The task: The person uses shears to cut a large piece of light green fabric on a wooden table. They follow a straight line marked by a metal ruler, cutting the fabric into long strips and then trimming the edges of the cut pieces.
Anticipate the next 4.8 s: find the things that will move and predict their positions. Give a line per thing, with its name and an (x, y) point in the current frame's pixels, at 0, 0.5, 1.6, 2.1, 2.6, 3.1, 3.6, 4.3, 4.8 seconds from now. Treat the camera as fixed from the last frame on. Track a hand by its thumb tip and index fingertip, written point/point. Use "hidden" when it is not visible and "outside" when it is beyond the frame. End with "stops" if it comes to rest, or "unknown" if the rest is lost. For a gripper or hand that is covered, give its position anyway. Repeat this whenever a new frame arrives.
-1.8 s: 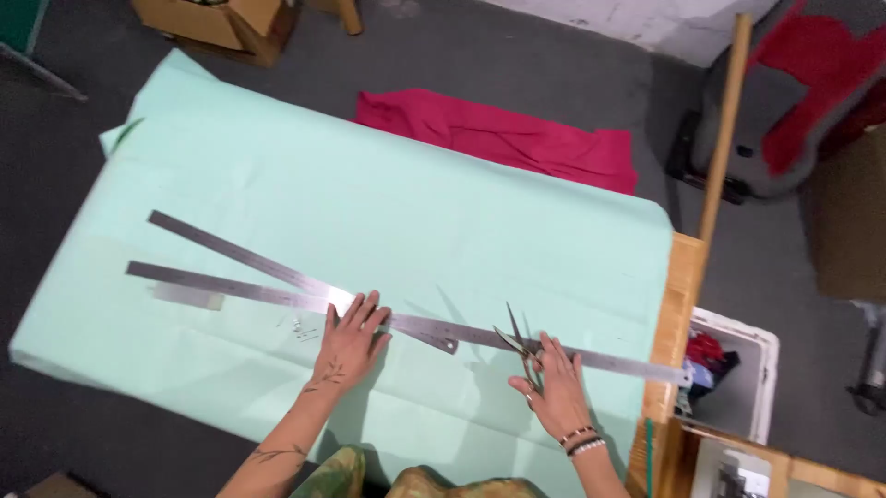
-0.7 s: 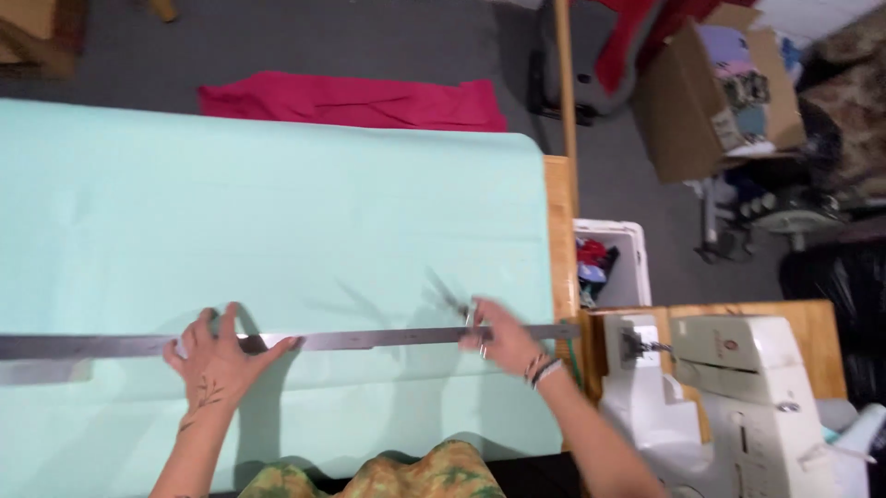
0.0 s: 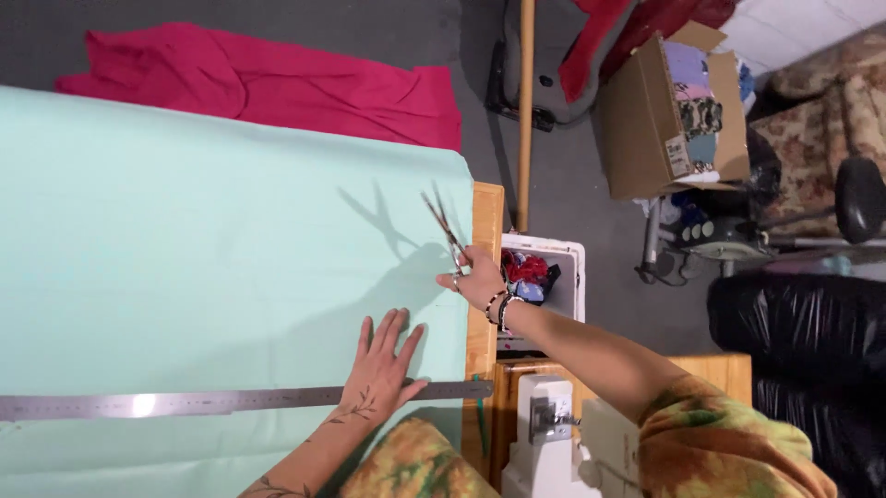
metal shears: (451, 239) (510, 217) (522, 278) (497, 267) (496, 259) stops
left hand: (428, 379)/(419, 324) (464, 361)/(454, 343) (459, 372)/(465, 350) (468, 362)/(460, 374) (470, 372)/(473, 344) (451, 364)/(444, 380) (444, 366)/(463, 334) (456, 369)/(467, 334) (460, 373)/(468, 335)
right hand: (437, 275)/(464, 268) (508, 244)/(520, 236) (552, 297)/(555, 291) (521, 290)/(533, 268) (525, 283)/(533, 261) (518, 284)/(537, 260) (523, 281)/(539, 258) stops

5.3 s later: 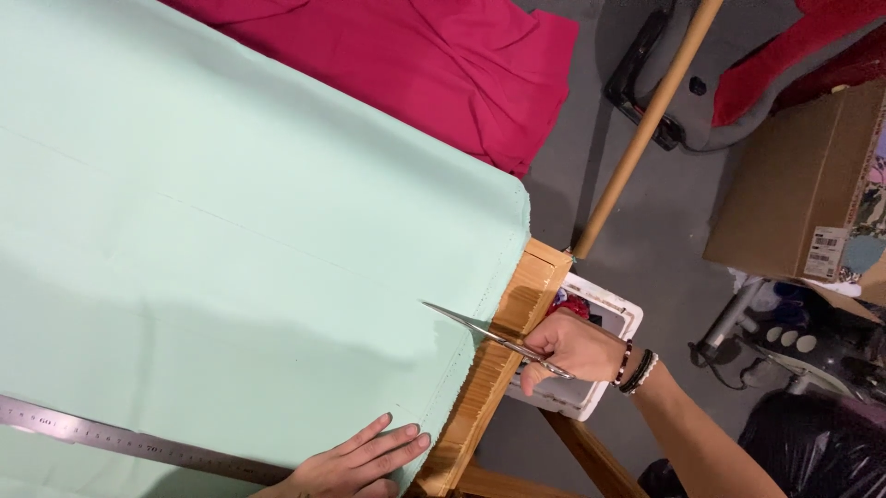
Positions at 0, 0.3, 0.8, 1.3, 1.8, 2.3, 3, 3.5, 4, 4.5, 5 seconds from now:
metal shears: (498, 339) (492, 335) (484, 335) (470, 330) (456, 324) (435, 314) (392, 294) (377, 285) (358, 278) (337, 271) (313, 262)
left hand: (393, 474)/(429, 449) (393, 472)/(427, 449) (405, 497)/(390, 492) (402, 484)/(382, 491) (406, 487)/(388, 490) (405, 497)/(384, 491) (397, 492)/(399, 478) (104, 276)/(54, 231) outside outside outside
right hand: (516, 391)/(563, 364) (511, 390)/(554, 364) (502, 385)/(517, 386) (489, 372)/(497, 380) (473, 376)/(520, 345) (451, 368)/(498, 335) (413, 346)/(452, 324) (394, 340)/(425, 327) (376, 327)/(411, 300) (364, 312)/(393, 284) (334, 301)/(363, 297)

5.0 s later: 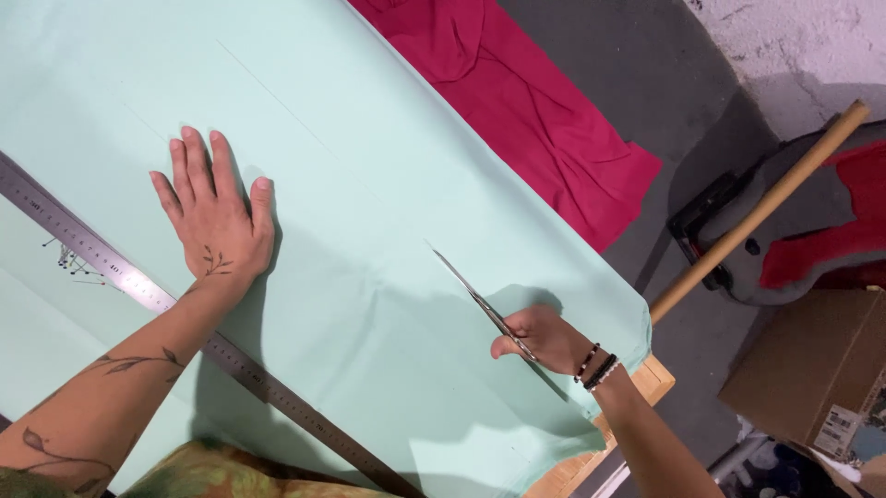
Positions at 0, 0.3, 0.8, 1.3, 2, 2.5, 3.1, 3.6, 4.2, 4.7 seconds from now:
metal shears: (490, 313) (488, 306) (478, 296) (459, 279) (433, 252) (420, 234) (388, 207) (364, 186) (341, 163) (327, 150)
left hand: (259, 178)/(214, 132) (267, 179)/(218, 136) (268, 180)/(219, 137) (260, 178)/(211, 131) (266, 178)/(220, 136) (268, 177)/(221, 134) (254, 179)/(209, 134) (121, 103)/(107, 70) (62, 39)/outside (63, 39)/outside
right hand: (496, 349)/(527, 354) (487, 353)/(527, 354) (473, 341)/(519, 338) (457, 317)/(500, 304) (425, 288)/(472, 297) (411, 270)/(453, 272) (381, 251)/(422, 250) (360, 232)/(408, 221) (342, 208)/(387, 192) (331, 200)/(375, 173)

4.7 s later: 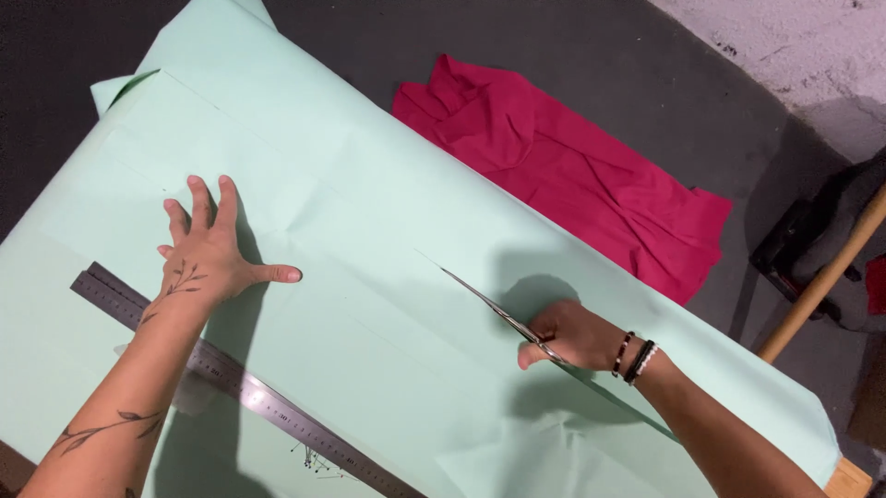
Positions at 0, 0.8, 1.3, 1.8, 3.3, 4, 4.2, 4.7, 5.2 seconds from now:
metal shears: (509, 318) (493, 300) (467, 283) (447, 270) (385, 221) (367, 206) (365, 202) (354, 190) (340, 176)
right hand: (521, 364)/(564, 338) (493, 343)/(541, 333) (465, 323)/(516, 318) (439, 304)/(492, 302) (379, 254)/(431, 258) (365, 245)/(413, 246) (366, 239)/(410, 239) (356, 227)/(397, 226) (341, 214)/(383, 213)

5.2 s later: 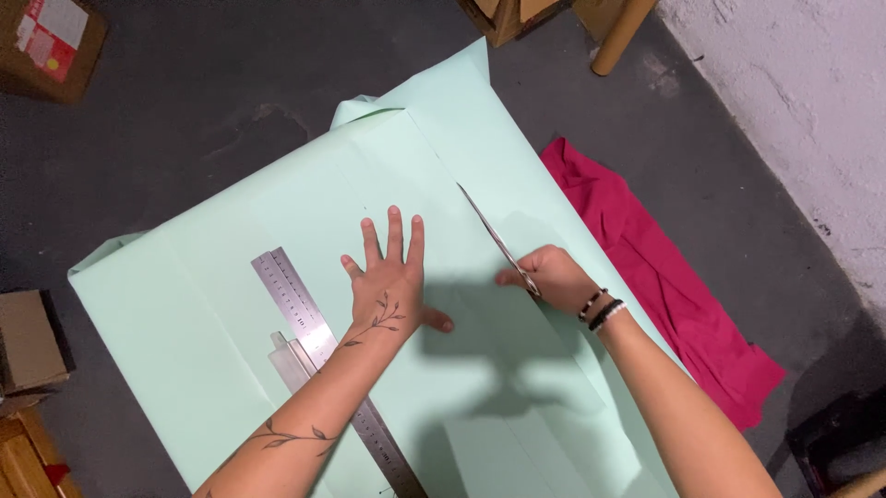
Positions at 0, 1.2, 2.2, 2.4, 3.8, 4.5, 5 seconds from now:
metal shears: (504, 248) (474, 207) (454, 179) (449, 174) (448, 169) (449, 170) (583, 283)
right hand: (492, 281)/(530, 294) (460, 234)/(501, 253) (441, 204)/(483, 226) (437, 197)/(481, 224) (438, 191)/(481, 220) (436, 195)/(477, 214) (558, 310)/(576, 345)

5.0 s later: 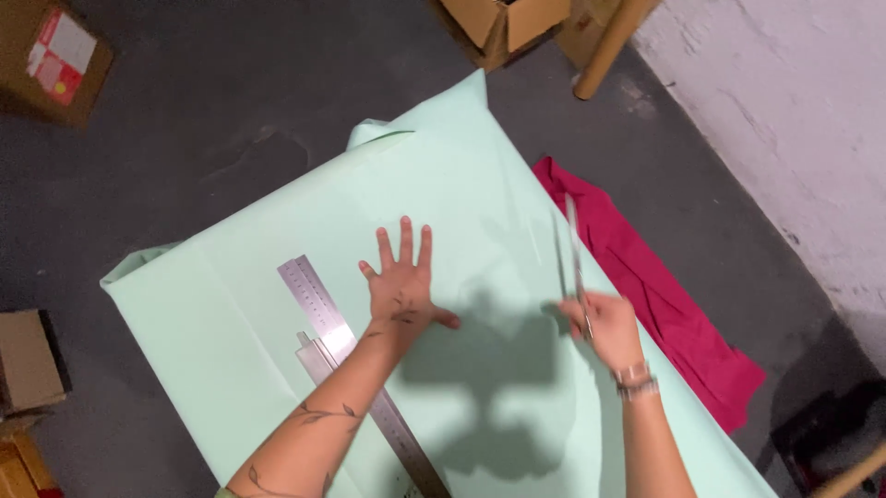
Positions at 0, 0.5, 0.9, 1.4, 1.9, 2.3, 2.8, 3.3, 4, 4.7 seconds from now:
metal shears: (577, 277) (625, 436) (617, 436) outside outside outside outside outside outside outside
light green fabric strip: (533, 422) (533, 422) (534, 389) (616, 436) (629, 478) outside outside outside outside outside
left hand: (461, 330)/(426, 232) (465, 350)/(432, 256) (429, 345)/(402, 298) (477, 470)/(442, 428) outside outside outside outside outside outside
right hand: (556, 301)/(574, 333) (596, 470)/(648, 450) (616, 475)/(639, 469) outside outside outside outside outside outside outside

